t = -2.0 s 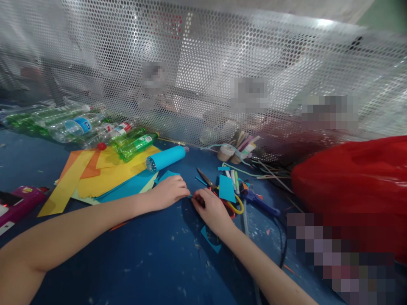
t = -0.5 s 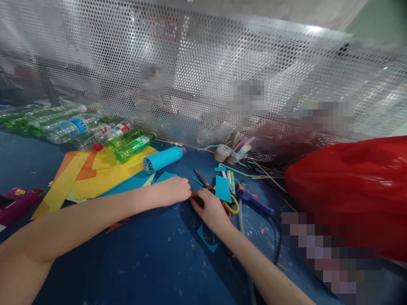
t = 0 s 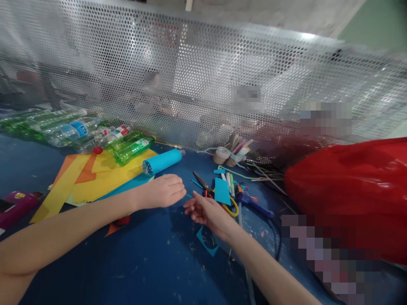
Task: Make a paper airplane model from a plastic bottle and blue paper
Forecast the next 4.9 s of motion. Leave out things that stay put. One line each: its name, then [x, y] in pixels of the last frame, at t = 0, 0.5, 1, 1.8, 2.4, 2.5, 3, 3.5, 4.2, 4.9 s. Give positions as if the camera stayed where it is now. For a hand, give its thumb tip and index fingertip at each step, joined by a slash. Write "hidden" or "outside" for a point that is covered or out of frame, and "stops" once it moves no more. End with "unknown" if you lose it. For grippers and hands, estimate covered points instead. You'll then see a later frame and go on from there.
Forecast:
small blue paper strip: hidden [187, 191] [188, 189] [186, 190] [186, 194] [186, 194] [184, 195] [185, 198] [181, 191] [177, 185]
dark blue hot glue gun: [251, 202] [251, 202] [251, 202] [251, 202] [251, 202] [251, 202] [251, 202] [246, 190] [239, 173] [197, 192]
left hand: [181, 196]/[184, 196] [185, 192]/[187, 183] [188, 190]/[188, 191] [188, 192]/[186, 192] [187, 189]/[188, 189] [186, 190]/[188, 190] [186, 191]/[187, 192] [188, 194]/[187, 195] [185, 185]/[182, 188] [181, 180]/[177, 179]
right hand: [192, 189]/[186, 205] [188, 195]/[185, 201] [187, 195]/[185, 198] [185, 197]/[183, 199] [183, 198]/[183, 201] [183, 198]/[183, 201] [212, 188]/[208, 189] unknown

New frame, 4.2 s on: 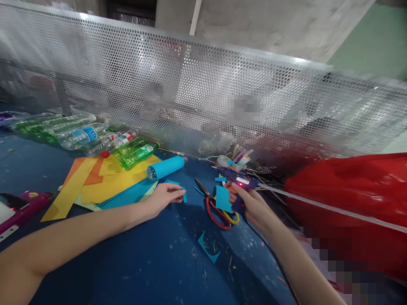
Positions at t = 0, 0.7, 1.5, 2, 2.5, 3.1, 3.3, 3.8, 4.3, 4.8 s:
small blue paper strip: [185, 197] [181, 191] [182, 192] [181, 187] [182, 190] [180, 186] [181, 188] [180, 186] [182, 189] [180, 186]
dark blue hot glue gun: [240, 181] [203, 196] [203, 197] stops
left hand: [188, 191]/[185, 193] [185, 186]/[181, 185] [185, 188]/[182, 188] [183, 183]/[181, 182] [185, 186]/[183, 186] [182, 182]/[180, 181] stops
right hand: [231, 184]/[226, 187] [198, 202]/[196, 197] [198, 204]/[196, 198] [198, 204]/[197, 202] stops

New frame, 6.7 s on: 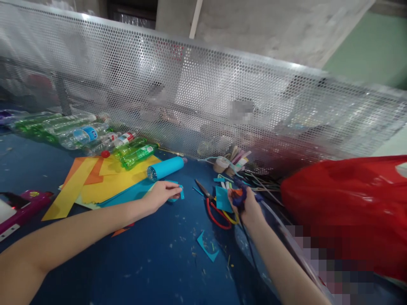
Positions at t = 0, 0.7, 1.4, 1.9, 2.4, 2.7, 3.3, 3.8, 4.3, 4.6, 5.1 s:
small blue paper strip: [182, 193] [183, 195] [183, 195] [185, 192] [188, 196] [188, 196] [187, 198] [187, 197] [188, 199] stops
left hand: [182, 189]/[182, 189] [184, 192]/[184, 191] [185, 191]/[185, 191] [186, 187]/[186, 190] [187, 194]/[188, 191] [187, 195]/[188, 192] [188, 196]/[187, 195] [187, 197]/[188, 194] [188, 197]/[189, 196] [187, 198]/[187, 197] [186, 199]/[188, 200]
right hand: [245, 187]/[235, 188] [243, 191]/[241, 198] [241, 207]/[244, 204] [185, 200]/[189, 194] [187, 201]/[189, 199] [188, 200]/[190, 200] [189, 201]/[188, 201] [190, 201]/[189, 201] [189, 202]/[188, 201] stops

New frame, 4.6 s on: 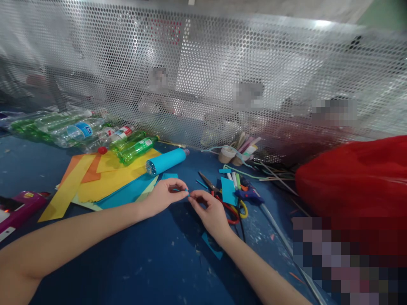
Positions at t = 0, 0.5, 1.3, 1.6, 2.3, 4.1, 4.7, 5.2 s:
small blue paper strip: [189, 195] [189, 196] [201, 185] hidden hidden [201, 189] stops
dark blue hot glue gun: [251, 195] [251, 195] [251, 195] [251, 195] [251, 195] hidden [279, 197] [262, 186]
long rounded blue paper wing: hidden hidden [172, 187] [174, 183] [179, 181] [187, 216] [185, 210] [187, 207]
left hand: [188, 193]/[188, 192] [187, 194]/[189, 195] [177, 194]/[178, 184] [176, 192]/[176, 190] [182, 191]/[180, 194] [186, 212]/[190, 202] [188, 211]/[192, 188] [187, 201]/[188, 185]
right hand: [191, 197]/[189, 197] [191, 198]/[188, 199] [204, 190]/[202, 189] [188, 174]/[186, 174] [199, 166]/[197, 169] unknown

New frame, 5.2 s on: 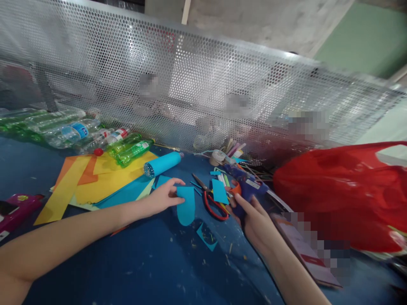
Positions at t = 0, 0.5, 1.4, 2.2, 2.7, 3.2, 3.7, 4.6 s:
dark blue hot glue gun: [249, 185] [239, 189] [226, 203] [200, 215] [200, 215] [199, 214] [199, 213] [203, 212]
long rounded blue paper wing: [186, 205] [191, 209] [189, 241] [184, 229] stops
left hand: [185, 200]/[185, 186] [189, 203]/[194, 182] [192, 229]/[195, 219] [200, 278]/[195, 236] stops
right hand: [234, 194]/[236, 191] [230, 195]/[223, 197] [218, 206]/[213, 215] [196, 225]/[195, 226] [196, 225]/[198, 232] [195, 226]/[194, 226] [196, 225]/[196, 230] [199, 221]/[198, 227]

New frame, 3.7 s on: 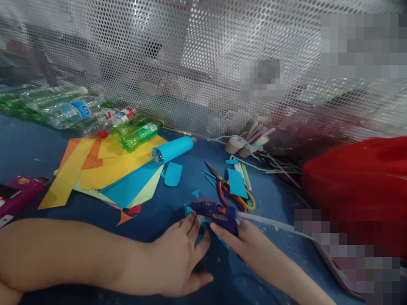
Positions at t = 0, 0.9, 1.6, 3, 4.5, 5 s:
dark blue hot glue gun: [217, 213] [223, 213] [221, 214] [234, 217] hidden [298, 222]
bottle wrapped in blue paper: [173, 149] [173, 149] [173, 149] [173, 149] [173, 149] [186, 157]
left hand: [213, 279]/[209, 232] [212, 279]/[209, 232] [213, 279]/[209, 232] [212, 278]/[210, 233] [217, 242]/[221, 213] [189, 175]/[191, 151]
right hand: [211, 224]/[210, 227] [216, 219]/[213, 224] [214, 222]/[214, 228] [229, 223]/[230, 234] unknown

